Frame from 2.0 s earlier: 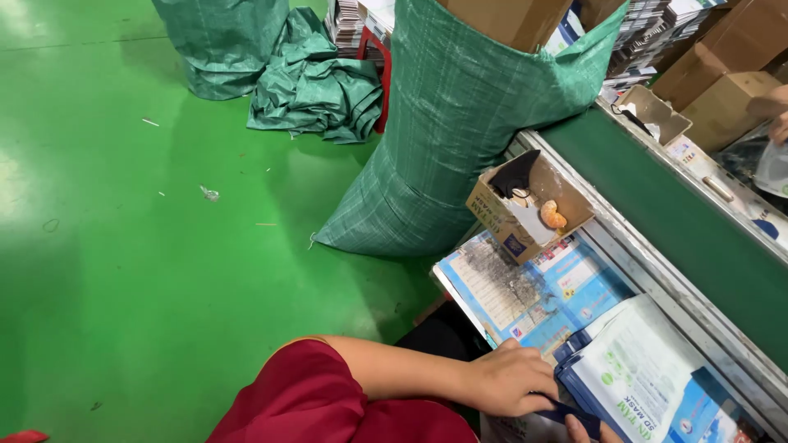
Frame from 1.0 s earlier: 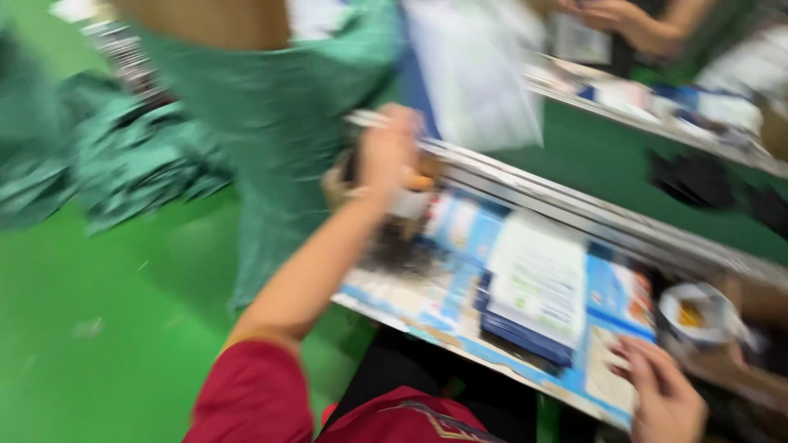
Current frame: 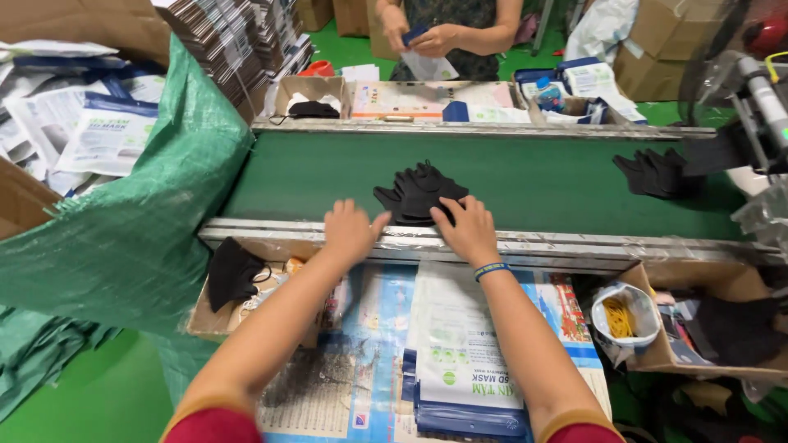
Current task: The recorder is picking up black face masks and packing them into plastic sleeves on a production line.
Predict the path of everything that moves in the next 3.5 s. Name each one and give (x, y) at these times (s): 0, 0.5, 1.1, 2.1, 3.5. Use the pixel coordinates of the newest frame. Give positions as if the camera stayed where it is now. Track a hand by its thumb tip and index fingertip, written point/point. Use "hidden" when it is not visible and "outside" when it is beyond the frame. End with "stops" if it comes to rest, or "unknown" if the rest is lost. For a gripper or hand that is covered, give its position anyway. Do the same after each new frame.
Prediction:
bunch of black face masks: (421, 196) (436, 235) (332, 429) outside outside
white and blue plastic mask sleeve: (465, 345) (465, 345) (465, 345) (367, 363) (375, 387)
left hand: (390, 219)/(364, 219) (429, 254)/(412, 214) (317, 431)/(316, 402) outside outside/(310, 436)
right hand: (433, 214)/(444, 201) (455, 236)/(460, 218) (360, 431)/(339, 401) (343, 436)/(347, 426) outside/(298, 436)

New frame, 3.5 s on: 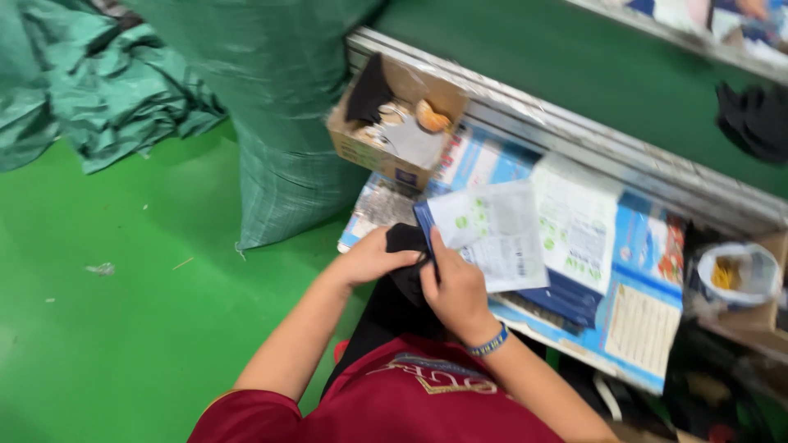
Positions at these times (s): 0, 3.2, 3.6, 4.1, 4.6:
left hand: (416, 255)/(421, 249) (404, 237)/(401, 223) (395, 235)/(394, 221) (392, 238)/(390, 228) (390, 234)/(388, 225)
right hand: (424, 270)/(429, 235) (598, 319)/(608, 303) (676, 179)/(723, 167) (629, 141)/(678, 126) (640, 136)/(687, 118)

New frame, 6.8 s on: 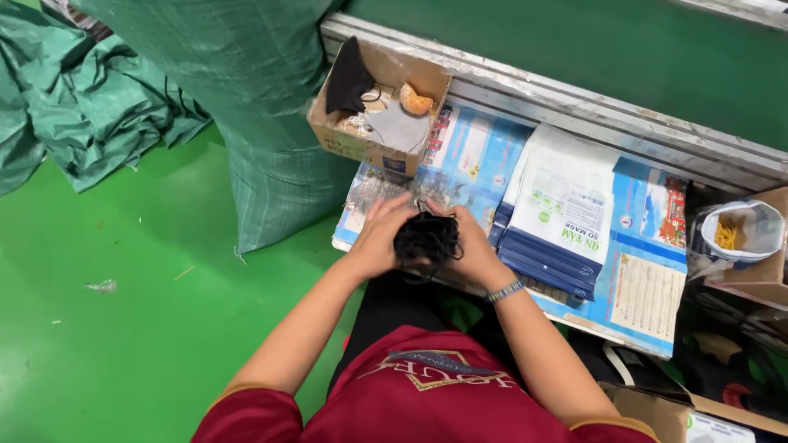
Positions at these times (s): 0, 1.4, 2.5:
bunch of black face masks: (426, 239) (542, 309) (544, 249)
white and blue plastic mask sleeve: (558, 207) (563, 215) (572, 216)
left hand: (426, 262)/(415, 213) (526, 336)/(526, 313) (513, 234)/(525, 212)
right hand: (426, 248)/(432, 216) (556, 279)/(557, 269) (567, 233)/(572, 210)

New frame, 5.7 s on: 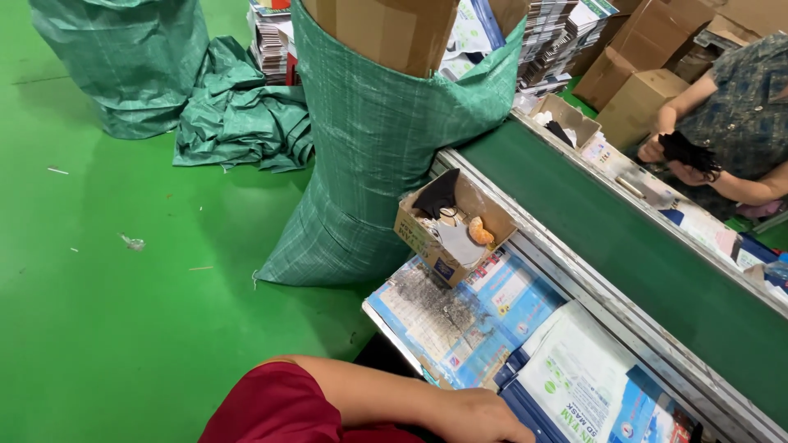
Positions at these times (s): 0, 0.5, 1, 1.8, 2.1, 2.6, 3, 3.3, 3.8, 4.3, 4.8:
white and blue plastic mask sleeve: hidden (560, 438) (463, 57) (463, 57) (463, 57) (463, 57) (463, 57) (463, 57) (463, 57) hidden hidden
bunch of black face masks: hidden hidden hidden outside outside outside outside (731, 267) (736, 290) (520, 338) (570, 366)
left hand: outside (541, 377)/(543, 376) (510, 267)/(507, 266) (476, 119)/(475, 119) (512, 144)/(520, 132) (465, 345)/(474, 327) (451, 333)/(459, 322) (605, 284)/(599, 261) (651, 308)/(652, 258) (444, 349)/(462, 292) (468, 386)/(488, 326)

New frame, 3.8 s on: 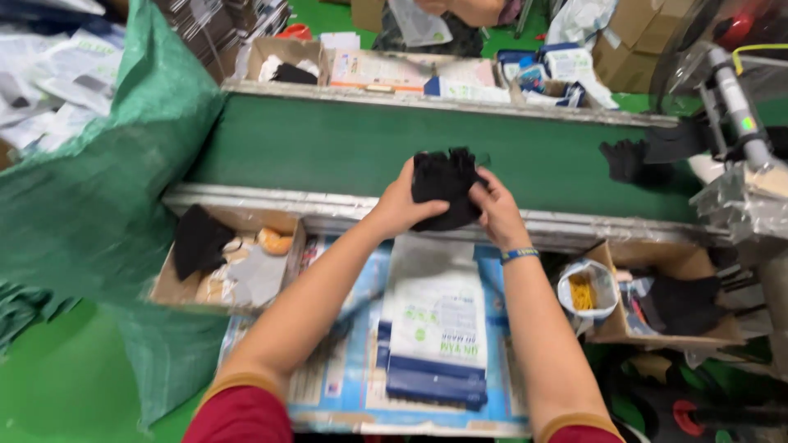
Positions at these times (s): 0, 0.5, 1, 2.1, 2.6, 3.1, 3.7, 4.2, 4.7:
bunch of black face masks: (445, 190) outside outside outside outside outside hidden hidden hidden
white and blue plastic mask sleeve: (436, 317) (436, 317) (436, 317) (448, 327) (449, 359) (430, 380) outside outside (317, 151)
left hand: (442, 202)/(417, 152) (303, 390)/(274, 330) outside/(294, 371) (413, 429)/(422, 397) (378, 376)/(385, 348) (392, 401)/(402, 383) outside outside (245, 237)/(258, 243)
right hand: (476, 189)/(476, 172) (323, 391)/(329, 368) (336, 422)/(337, 400) (451, 365)/(436, 359) (405, 391)/(404, 362) (383, 435)/(379, 398) outside (468, 414)/(467, 401) (582, 378)/(572, 362)

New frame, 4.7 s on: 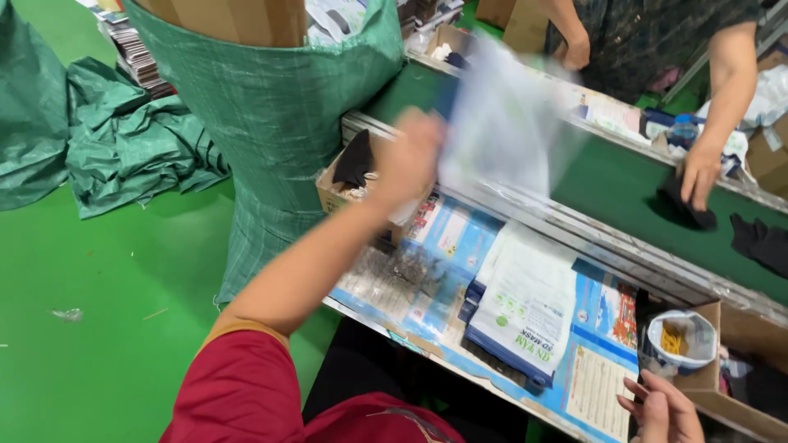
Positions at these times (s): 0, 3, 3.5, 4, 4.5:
white and blue plastic mask sleeve: (507, 121) hidden hidden hidden (350, 26)
bunch of black face masks: hidden outside outside outside (641, 194)
right hand: (656, 395)/(647, 382) (591, 400)/(601, 390) (598, 394)/(605, 383) (661, 309)/(697, 294) (631, 215)/(643, 217)

